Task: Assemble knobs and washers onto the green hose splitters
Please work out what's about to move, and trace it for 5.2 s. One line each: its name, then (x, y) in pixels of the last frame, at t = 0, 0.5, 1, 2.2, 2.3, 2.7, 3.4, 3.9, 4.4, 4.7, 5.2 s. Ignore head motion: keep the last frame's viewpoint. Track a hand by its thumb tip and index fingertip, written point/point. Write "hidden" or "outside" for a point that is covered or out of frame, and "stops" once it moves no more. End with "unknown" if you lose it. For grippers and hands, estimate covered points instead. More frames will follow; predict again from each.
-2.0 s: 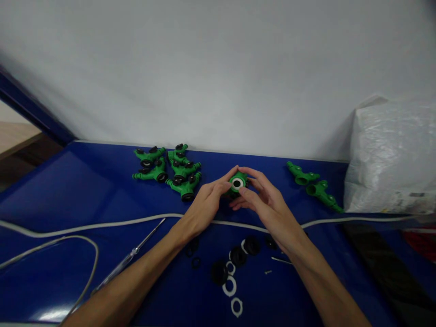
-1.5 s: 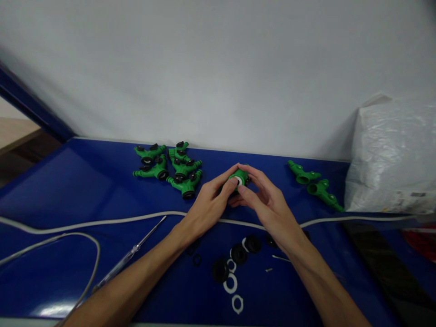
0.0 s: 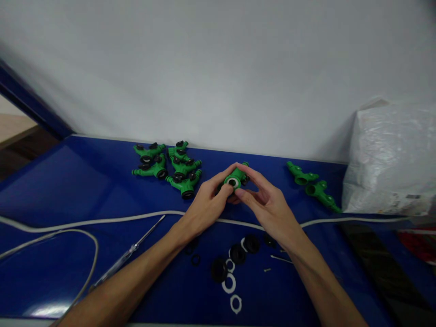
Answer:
left hand: (232, 183)/(236, 163) (237, 183)/(237, 165) (239, 179)/(240, 163) (233, 182)/(240, 166) (234, 183)/(239, 165) (229, 179)/(237, 166) (240, 185)/(241, 164) (234, 171)/(239, 166) (234, 171)/(236, 171) (233, 170)/(234, 173) (245, 181)/(245, 166)
right hand: (235, 190)/(235, 165) (237, 189)/(236, 165) (237, 189)/(238, 166) (235, 192)/(235, 170) (236, 191)/(235, 170) (236, 190)/(236, 170) (240, 183)/(241, 164) (232, 192)/(234, 171) (235, 189)/(230, 171) (237, 186)/(229, 172) (239, 185)/(237, 172)

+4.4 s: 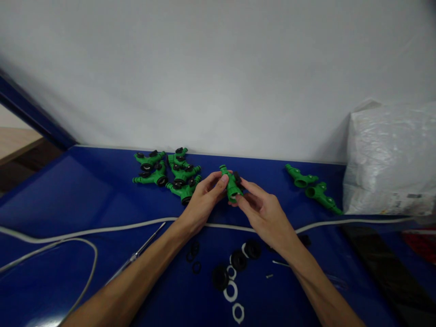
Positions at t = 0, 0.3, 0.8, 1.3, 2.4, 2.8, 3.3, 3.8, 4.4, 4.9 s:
green hose splitter: (231, 184) (230, 185) (235, 176) (229, 190) (231, 189) (227, 190) (225, 194) stops
black threaded adapter: (253, 249) (253, 249) (253, 249) (251, 251) (243, 180) (239, 185) (239, 190) (234, 189) (236, 194) (235, 194)
left hand: (232, 176)/(234, 176) (231, 175)/(232, 178) (243, 186)/(243, 170) (225, 169)/(239, 177) (236, 179)/(238, 179) (229, 172)/(236, 186) (231, 176)/(233, 196) stops
right hand: (234, 194)/(228, 176) (235, 191)/(228, 176) (237, 190)/(235, 177) (256, 262)/(250, 239) (246, 189)/(245, 186) (241, 193)/(239, 186) (234, 198)/(238, 184) (236, 198)/(229, 184) (230, 207)/(233, 182) (236, 204)/(232, 184)

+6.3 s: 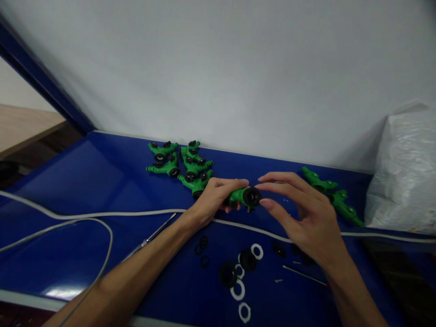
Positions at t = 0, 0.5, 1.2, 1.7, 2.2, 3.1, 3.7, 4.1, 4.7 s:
black threaded adapter: (252, 196) (254, 199) (251, 194) (253, 194) (255, 199) (253, 202) stops
right hand: (259, 201)/(254, 190) (246, 207)/(257, 194) (255, 204)/(249, 187) (250, 206)/(249, 190) (245, 204)/(257, 198) (243, 211)/(255, 197) (246, 215)/(247, 200) (246, 212)/(249, 198) (246, 210)/(251, 200)

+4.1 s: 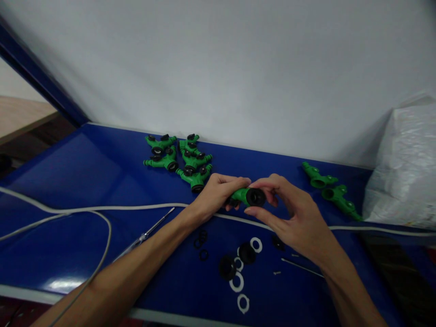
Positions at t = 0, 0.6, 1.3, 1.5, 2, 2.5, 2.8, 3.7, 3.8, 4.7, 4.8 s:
left hand: (251, 178)/(246, 198) (251, 178)/(244, 198) (252, 179)/(243, 199) (250, 177)/(242, 198) (252, 183)/(242, 202) (252, 180)/(245, 199) (253, 181)/(247, 200) (251, 176)/(251, 191) (252, 178)/(248, 198) (247, 173)/(245, 192) (246, 172)/(247, 189)
right hand: (246, 206)/(250, 191) (246, 204)/(252, 194) (245, 204)/(248, 194) (246, 203)/(249, 191) (245, 208)/(243, 202) (248, 205)/(255, 199) (248, 203)/(260, 207) (250, 196)/(271, 213) (248, 199)/(262, 202) (250, 198)/(260, 192) (251, 195)/(262, 190)

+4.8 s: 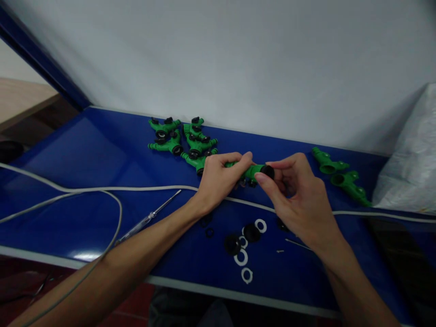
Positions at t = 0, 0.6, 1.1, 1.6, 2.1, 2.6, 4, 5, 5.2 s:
green hose splitter: (250, 172) (242, 162) (252, 170) (251, 169) (252, 173) (249, 172) (248, 174) (251, 176) (253, 169)
black threaded adapter: (267, 173) (258, 161) (269, 170) (267, 166) (268, 172) (263, 175) (262, 177) (268, 179) (272, 173)
black threaded adapter: (252, 232) (252, 232) (257, 223) (257, 217) stops
small white washer: hidden hidden (247, 231) (248, 230) (297, 206) (268, 174) (266, 176) (268, 179) (272, 173)
left hand: (253, 154)/(253, 172) (241, 145)/(248, 157) (251, 152)/(257, 163) (251, 149)/(254, 165) (255, 155)/(257, 170) (252, 155)/(254, 169) (257, 155)/(249, 175) (258, 154)/(253, 176) (268, 169)/(265, 169)
right hand: (258, 177)/(270, 172) (259, 188)/(270, 194) (261, 232)/(256, 220) (254, 229)/(246, 226) (293, 203)/(297, 202) (266, 173)/(273, 175) (267, 172)/(252, 167) (250, 186)/(247, 167) (258, 178)/(255, 166)

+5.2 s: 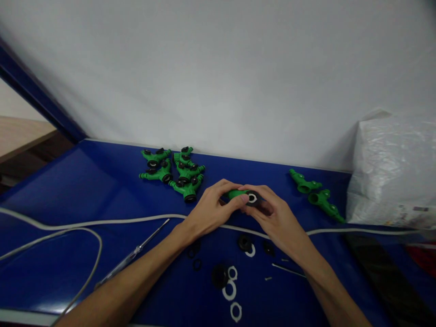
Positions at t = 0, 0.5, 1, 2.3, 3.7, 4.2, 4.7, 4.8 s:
left hand: (247, 196)/(248, 194) (249, 201)/(247, 196) (248, 201)/(247, 196) (243, 199)/(250, 193) (245, 196)/(252, 191) (243, 189)/(252, 182) stops
right hand: (240, 204)/(238, 192) (239, 206)/(233, 194) (239, 206)/(234, 191) (242, 205)/(236, 191) (242, 203)/(238, 188) (247, 196)/(240, 187) stops

